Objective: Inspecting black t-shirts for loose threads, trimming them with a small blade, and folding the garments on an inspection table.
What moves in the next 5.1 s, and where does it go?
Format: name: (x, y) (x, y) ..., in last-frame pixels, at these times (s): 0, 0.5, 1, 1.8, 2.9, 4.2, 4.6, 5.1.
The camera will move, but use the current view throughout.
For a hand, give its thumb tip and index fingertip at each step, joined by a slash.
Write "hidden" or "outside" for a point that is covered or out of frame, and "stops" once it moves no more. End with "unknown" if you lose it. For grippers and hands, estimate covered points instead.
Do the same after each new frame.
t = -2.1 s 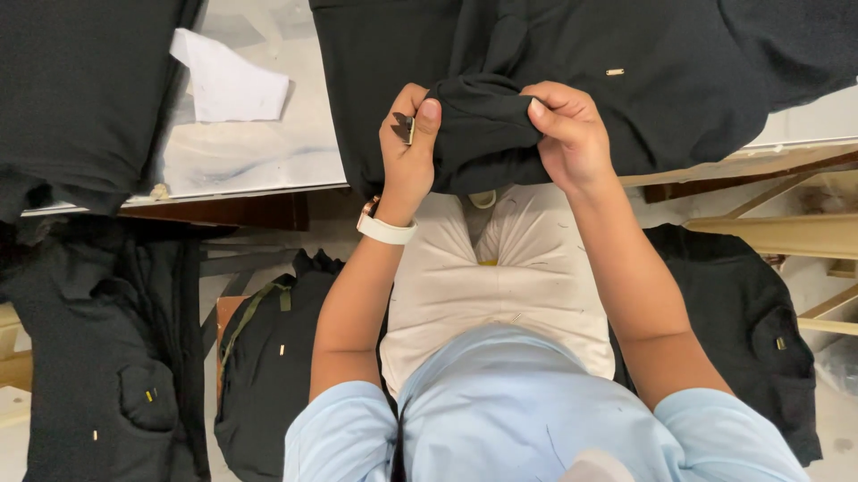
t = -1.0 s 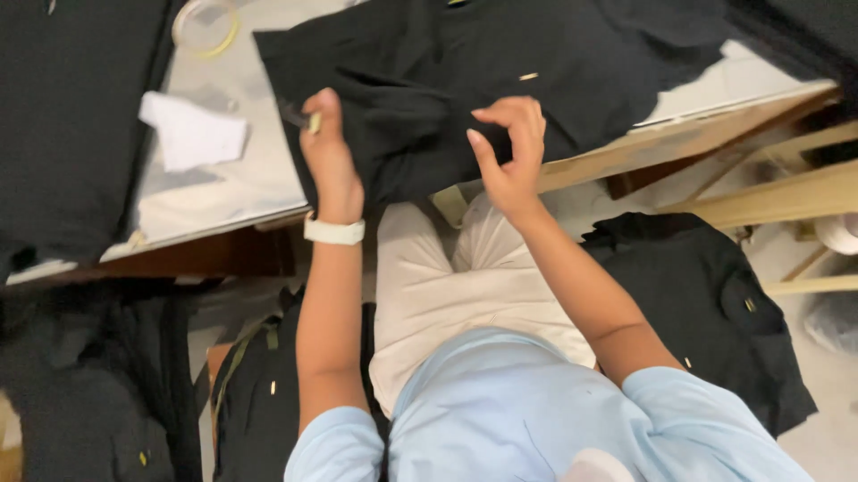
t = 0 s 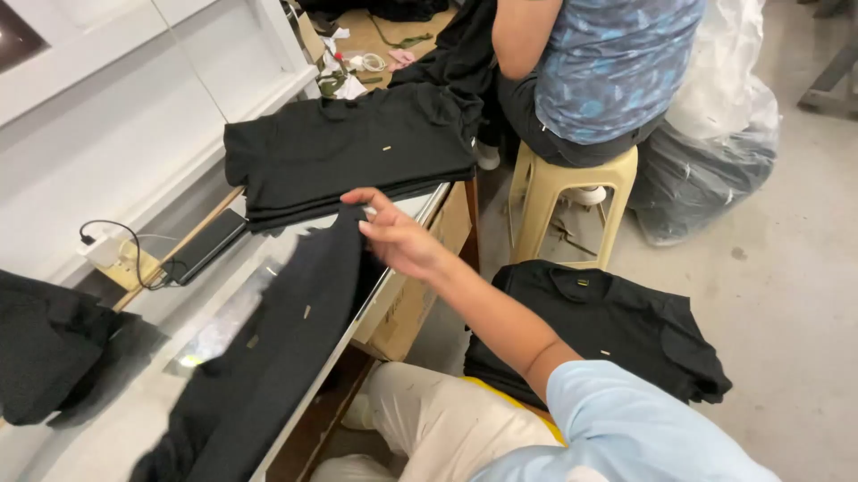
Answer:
black t-shirt: (261, 361) (398, 383) (225, 401) (251, 389) (251, 369) (237, 376) (236, 370) (236, 366)
small black thread snips: hidden hidden outside outside outside (219, 469) (222, 453) (232, 430)
right hand: (356, 230)/(347, 208) (408, 200)/(402, 188) (316, 318)/(295, 300) (275, 430)/(284, 427) (261, 348)/(269, 353) (225, 396)/(237, 401) (224, 396)/(232, 402) (221, 386)/(230, 395)

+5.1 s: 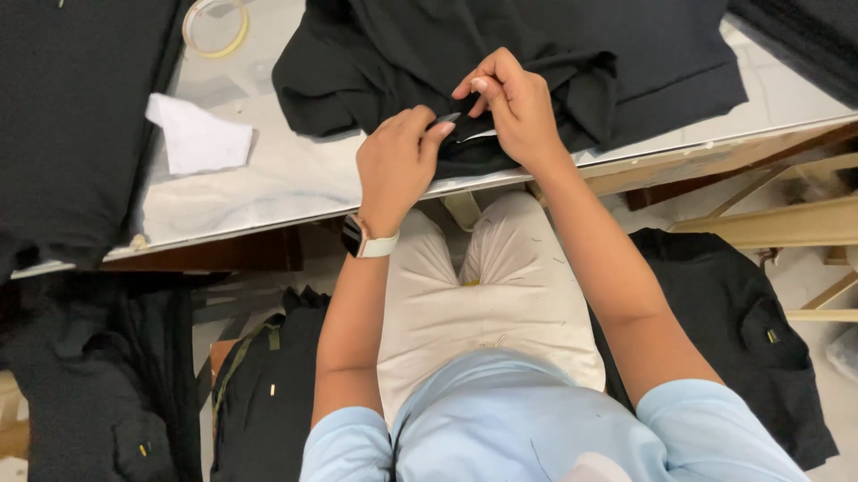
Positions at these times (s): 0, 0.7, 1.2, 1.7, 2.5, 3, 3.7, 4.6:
black t-shirt: (503, 67) (515, 57) (483, 85) (470, 86) (457, 88) (495, 75) (466, 83) (458, 92)
small black thread snips: (442, 120) (485, 83) (260, 226) (224, 202) (259, 169) (311, 151) (613, 112) (611, 114)
left hand: (443, 122)/(428, 137) (500, 100)/(474, 81) (261, 201)/(261, 211) (243, 173)/(241, 166) (255, 157)/(259, 153) (346, 140)/(296, 120) (613, 119)/(591, 125) (615, 121)/(591, 127)
right hand: (480, 74)/(475, 90) (562, 183)/(587, 159) (689, 111)/(729, 89) (644, 116)/(639, 105) (642, 112)/(631, 121) (668, 93)/(655, 104) (646, 123)/(649, 116) (659, 114)/(657, 111)

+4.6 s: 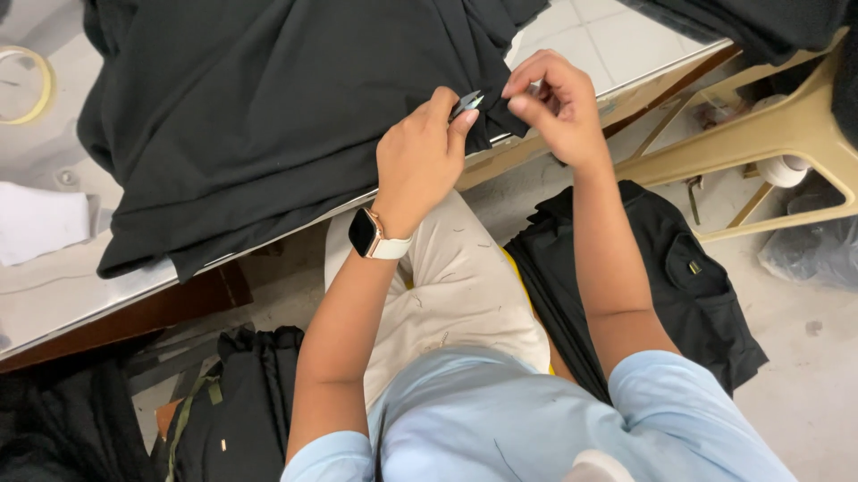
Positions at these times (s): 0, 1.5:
black t-shirt: (295, 114) (309, 124)
small black thread snips: (464, 104) (30, 282)
left hand: (467, 112)/(451, 120) (121, 265)/(70, 258)
right hand: (507, 97)/(506, 93) (474, 142)/(474, 130)

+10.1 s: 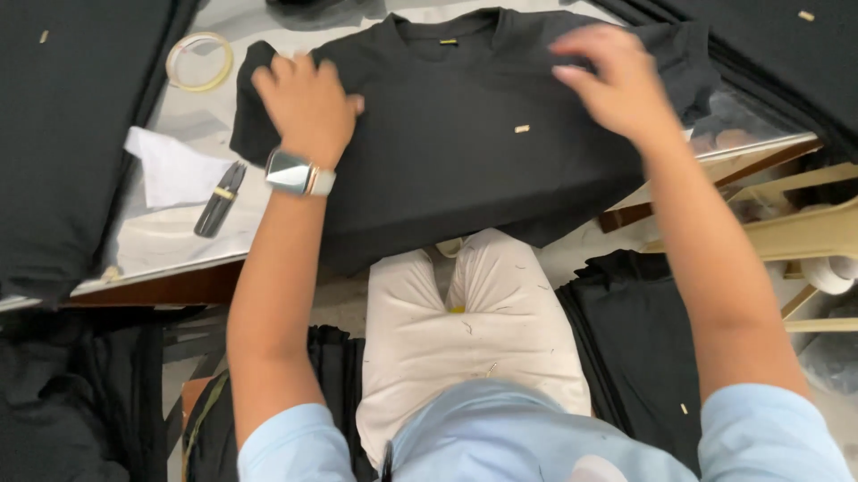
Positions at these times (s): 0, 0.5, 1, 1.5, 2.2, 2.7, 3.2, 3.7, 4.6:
left hand: (361, 97)/(327, 80) (392, 30)/(379, 29) (389, 21)/(382, 29) (399, 39)/(386, 31) (389, 39)/(377, 41) (392, 40)/(383, 41) (392, 40)/(383, 40) (388, 38)/(379, 35) (391, 40)/(389, 32)
right hand: (560, 71)/(556, 50) (505, 34)/(501, 25) unknown

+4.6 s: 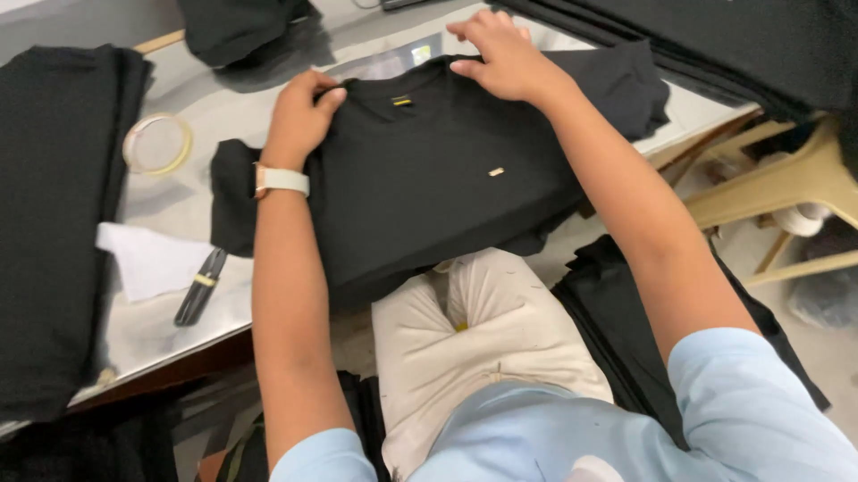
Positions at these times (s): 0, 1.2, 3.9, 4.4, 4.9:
black t-shirt: (436, 181) (423, 150) (677, 244) (170, 423) outside
left hand: (342, 94)/(338, 85) (278, 48)/(277, 76) (347, 340)/(278, 384) outside outside
right hand: (457, 70)/(453, 50) (484, 1)/(498, 15) outside unknown

